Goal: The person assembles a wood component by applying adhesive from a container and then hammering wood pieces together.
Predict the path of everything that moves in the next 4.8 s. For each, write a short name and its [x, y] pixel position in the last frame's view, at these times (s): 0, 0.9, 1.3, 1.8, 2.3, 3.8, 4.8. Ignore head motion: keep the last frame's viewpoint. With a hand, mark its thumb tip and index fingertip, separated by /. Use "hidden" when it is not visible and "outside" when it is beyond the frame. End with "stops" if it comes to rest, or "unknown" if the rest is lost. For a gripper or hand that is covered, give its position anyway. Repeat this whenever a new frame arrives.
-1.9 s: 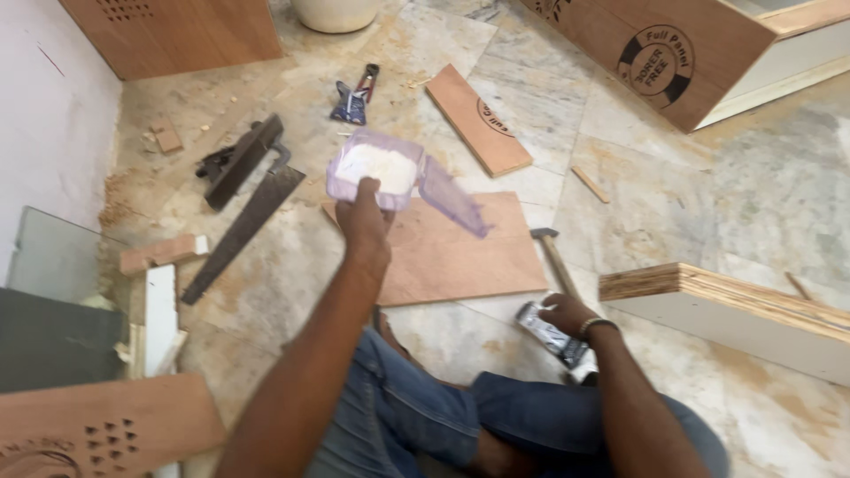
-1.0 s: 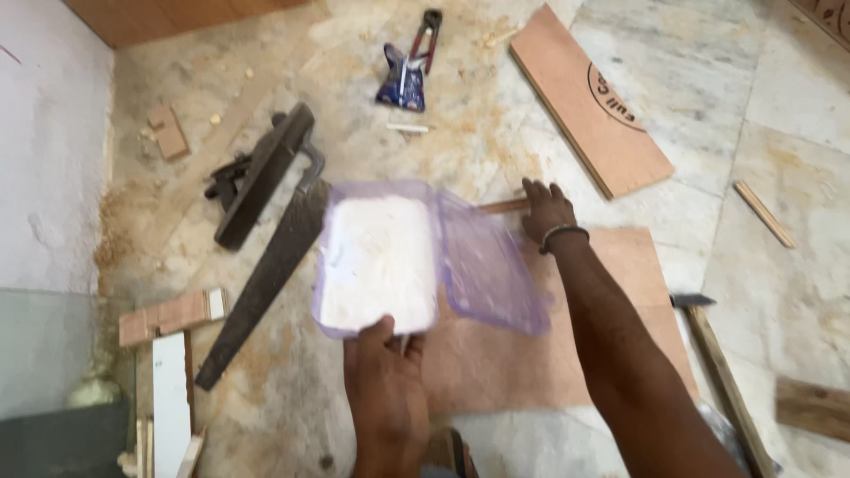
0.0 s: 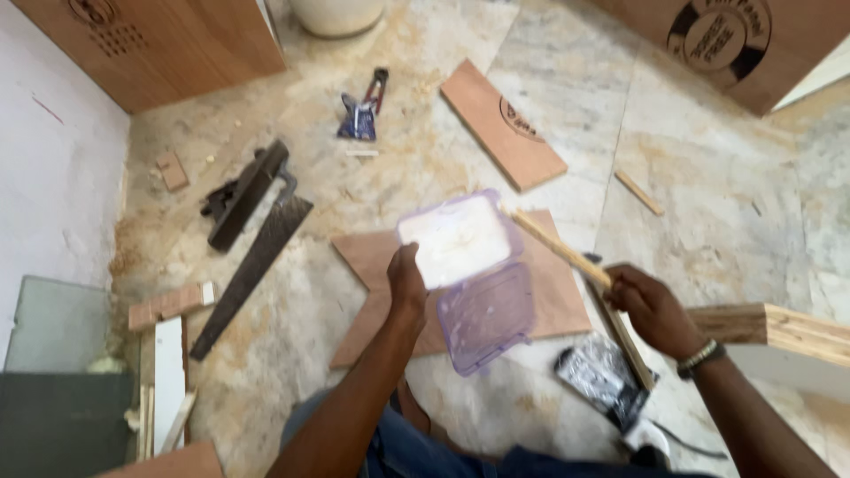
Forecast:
purple plastic glue container with hinged lid: [461, 252] [510, 281] [502, 293] [513, 300] [505, 283] [395, 230] [404, 227]
thin wooden glue stick: [558, 248] [565, 257] [554, 273] [559, 287] [586, 273] [432, 319] [520, 285]
left hand: [415, 243]/[428, 242] [456, 251]/[470, 253] [452, 258]/[465, 265] [464, 264]/[475, 274] [449, 251]/[458, 263] [334, 230]/[349, 218] [348, 240]/[362, 234]
right hand: [616, 284]/[603, 278] [627, 287]/[617, 263] [612, 300]/[602, 277] [601, 310]/[600, 291] [634, 306]/[633, 285] [469, 350]/[470, 332] [546, 323]/[535, 332]

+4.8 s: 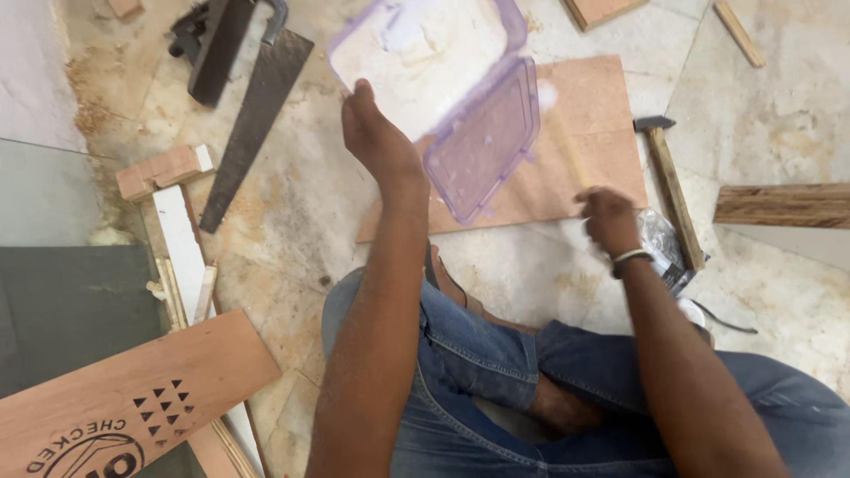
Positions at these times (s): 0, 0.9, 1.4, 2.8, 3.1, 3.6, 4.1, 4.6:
purple plastic glue container with hinged lid: [436, 66] [556, 169] [559, 174] [545, 139] [493, 100] [425, 63] [426, 66] [429, 71]
thin wooden glue stick: [568, 146] [638, 170] [611, 183] [593, 167] [611, 159] [541, 213] [558, 197] [588, 227]
left hand: [360, 86]/[376, 77] [526, 131]/[523, 134] [523, 131]/[524, 130] [476, 105]/[486, 126] [412, 87]/[428, 87] [345, 66]/[365, 57] [352, 71]/[371, 61] [354, 73]/[368, 61]
right hand: [594, 193]/[578, 202] [711, 188]/[710, 187] [678, 198]/[675, 200] [635, 198]/[625, 229] [649, 196]/[633, 225] [578, 238]/[591, 249] [596, 219]/[596, 234] [628, 229]/[640, 259]

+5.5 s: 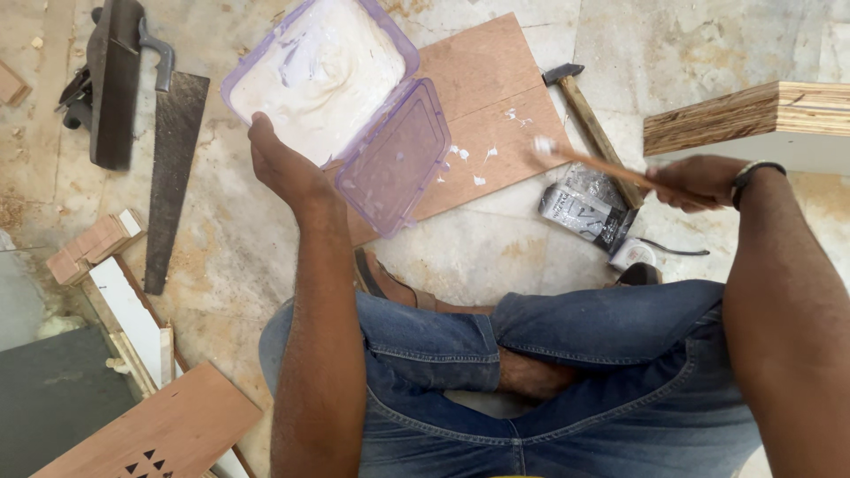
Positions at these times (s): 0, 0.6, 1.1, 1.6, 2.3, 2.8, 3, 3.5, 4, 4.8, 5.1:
purple plastic glue container with hinged lid: [329, 89] [337, 94] [342, 94] [342, 91] [405, 108] [460, 149] [457, 139] [304, 92] [290, 102] [295, 108] [300, 103]
thin wooden glue stick: [608, 169] [584, 154] [587, 131] [588, 139] [598, 57] [516, 124] [511, 120] [512, 136] [448, 197] [455, 229] [469, 189]
left hand: [255, 118]/[274, 97] [265, 118]/[284, 102] [269, 120]/[290, 108] [272, 118]/[294, 108] [335, 120]/[352, 116] [393, 129]/[409, 126] [387, 124]/[403, 126] [241, 132]/[256, 113] [223, 140]/[237, 120] [231, 140]/[249, 116] [236, 138]/[248, 124]
right hand: [651, 167]/[649, 191] [625, 154]/[633, 173] [630, 151]/[634, 158] [638, 167]/[640, 170] [644, 99]/[642, 106] [581, 116]/[588, 122] [578, 123]/[581, 125] [541, 177]/[552, 166] [489, 211]/[499, 237] [495, 240]/[504, 235] [512, 209]/[521, 210]

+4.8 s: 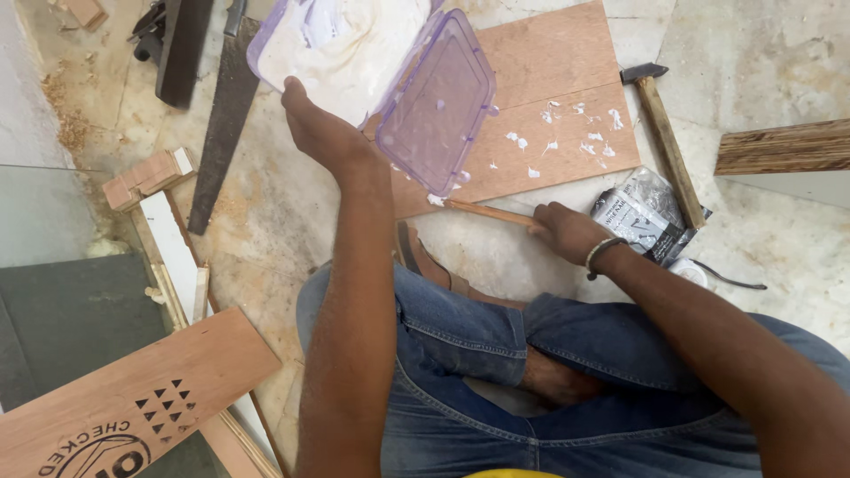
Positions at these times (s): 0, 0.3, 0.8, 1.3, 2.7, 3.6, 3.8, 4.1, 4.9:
purple plastic glue container with hinged lid: [356, 60] [363, 54] [502, 97] [547, 124] [602, 57] [618, 111] [621, 112] [623, 130] [607, 126]
thin wooden glue stick: [490, 212] [510, 173] [604, 93] [579, 103] outside outside outside outside outside
left hand: [289, 85]/[305, 63] [295, 83]/[302, 72] [426, 73]/[445, 70] [468, 86]/[491, 87] [491, 70]/[517, 74] [563, 122]/[540, 88] [568, 124]/[550, 86] [577, 139]/[561, 87] [549, 124]/[545, 85]
right hand: [532, 228]/[540, 224] [555, 198]/[562, 201] [662, 110]/[672, 86] [652, 110]/[669, 62] [799, 27]/[760, 4] [703, 84]/[717, 51] [713, 82]/[716, 52] [734, 56]/[706, 69] [700, 83]/[693, 65]

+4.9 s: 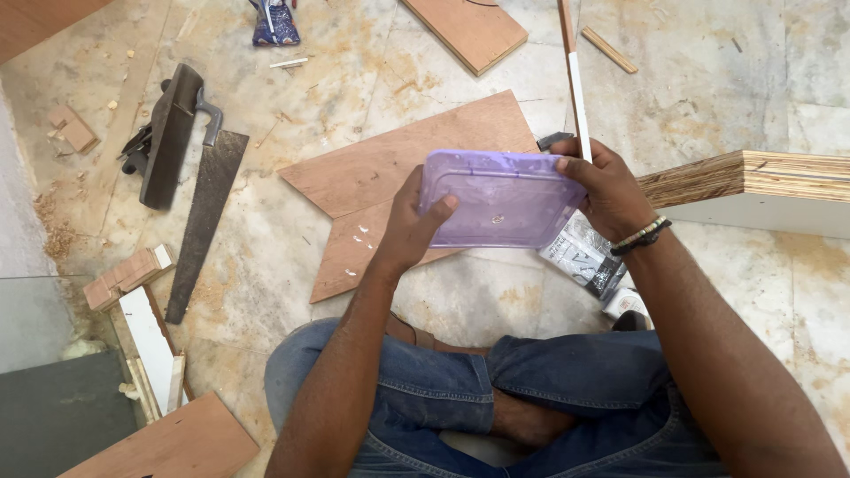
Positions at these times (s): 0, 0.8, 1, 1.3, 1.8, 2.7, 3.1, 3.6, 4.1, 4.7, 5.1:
purple plastic glue container with hinged lid: [502, 199] [519, 193] [516, 195] [510, 200] [510, 206] [515, 241] [510, 239] [459, 181] [476, 197] [503, 204] [494, 208]
thin wooden glue stick: [575, 73] [647, 69] [636, 71] [627, 70] [572, 83] [476, 131] [469, 134] [546, 90] [526, 85] [530, 99] [538, 105]
left hand: [454, 200]/[451, 173] [482, 199]/[453, 144] [474, 198]/[459, 158] [478, 198]/[458, 169] [479, 205]/[461, 171] [500, 238]/[483, 201] [494, 234]/[479, 196] [397, 170]/[402, 171] [425, 190]/[417, 173] [492, 226]/[494, 177] [501, 222]/[505, 181]
right hand: [561, 165]/[556, 153] [598, 151]/[594, 147] [590, 155]/[587, 150] [575, 161]/[580, 155] [565, 171]/[567, 170] [511, 217]/[516, 206] [506, 217]/[513, 212] [550, 170]/[546, 164] [538, 171]/[532, 169] [526, 200]/[535, 165] [523, 206]/[535, 175]

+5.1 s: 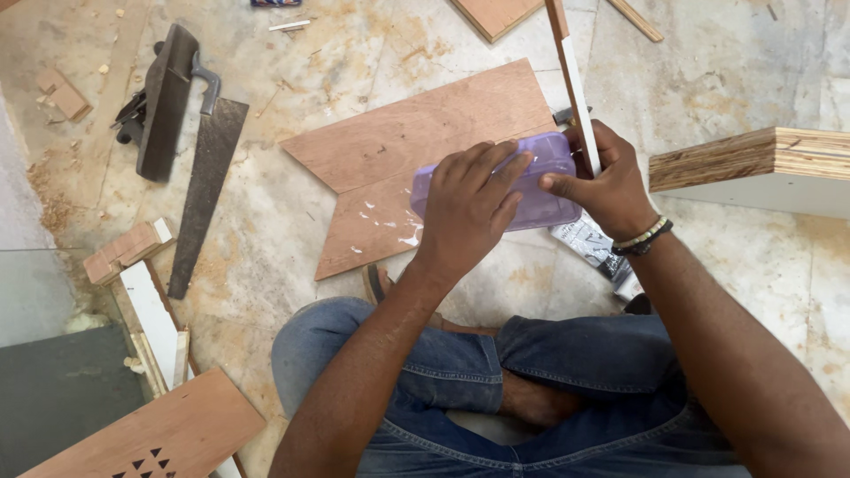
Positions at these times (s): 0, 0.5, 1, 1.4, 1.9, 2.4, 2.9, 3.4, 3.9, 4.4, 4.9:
purple plastic glue container with hinged lid: [511, 183] [517, 201] [345, 105] [257, 223] [250, 226] [223, 265] stops
thin wooden glue stick: [571, 66] [555, 72] [538, 54] [349, 144] [188, 226] [185, 268] [271, 196] stops
plywood piece with angled end: [418, 127] [418, 127] [418, 127] [418, 127] [418, 127] [418, 127] [418, 127] [424, 94] [416, 103] [424, 96] [429, 139]
left hand: [518, 199]/[526, 154] [514, 213]/[494, 178] [319, 103]/[320, 131] [226, 232]/[243, 234] [270, 262]/[275, 253] [229, 291]/[217, 290] [311, 163]/[286, 152] [396, 148]/[378, 78] [397, 141]/[380, 86] [396, 134]/[381, 77] [400, 161]/[407, 147]
right hand: [543, 182]/[557, 147] [544, 190]/[555, 157] [573, 128]/[562, 123] [433, 194]/[421, 183] [305, 247]/[295, 237] [428, 182]/[419, 177] [553, 140]/[551, 139] [528, 141]/[536, 128] [454, 222]/[458, 247] [456, 209]/[446, 233] [447, 212]/[441, 232]

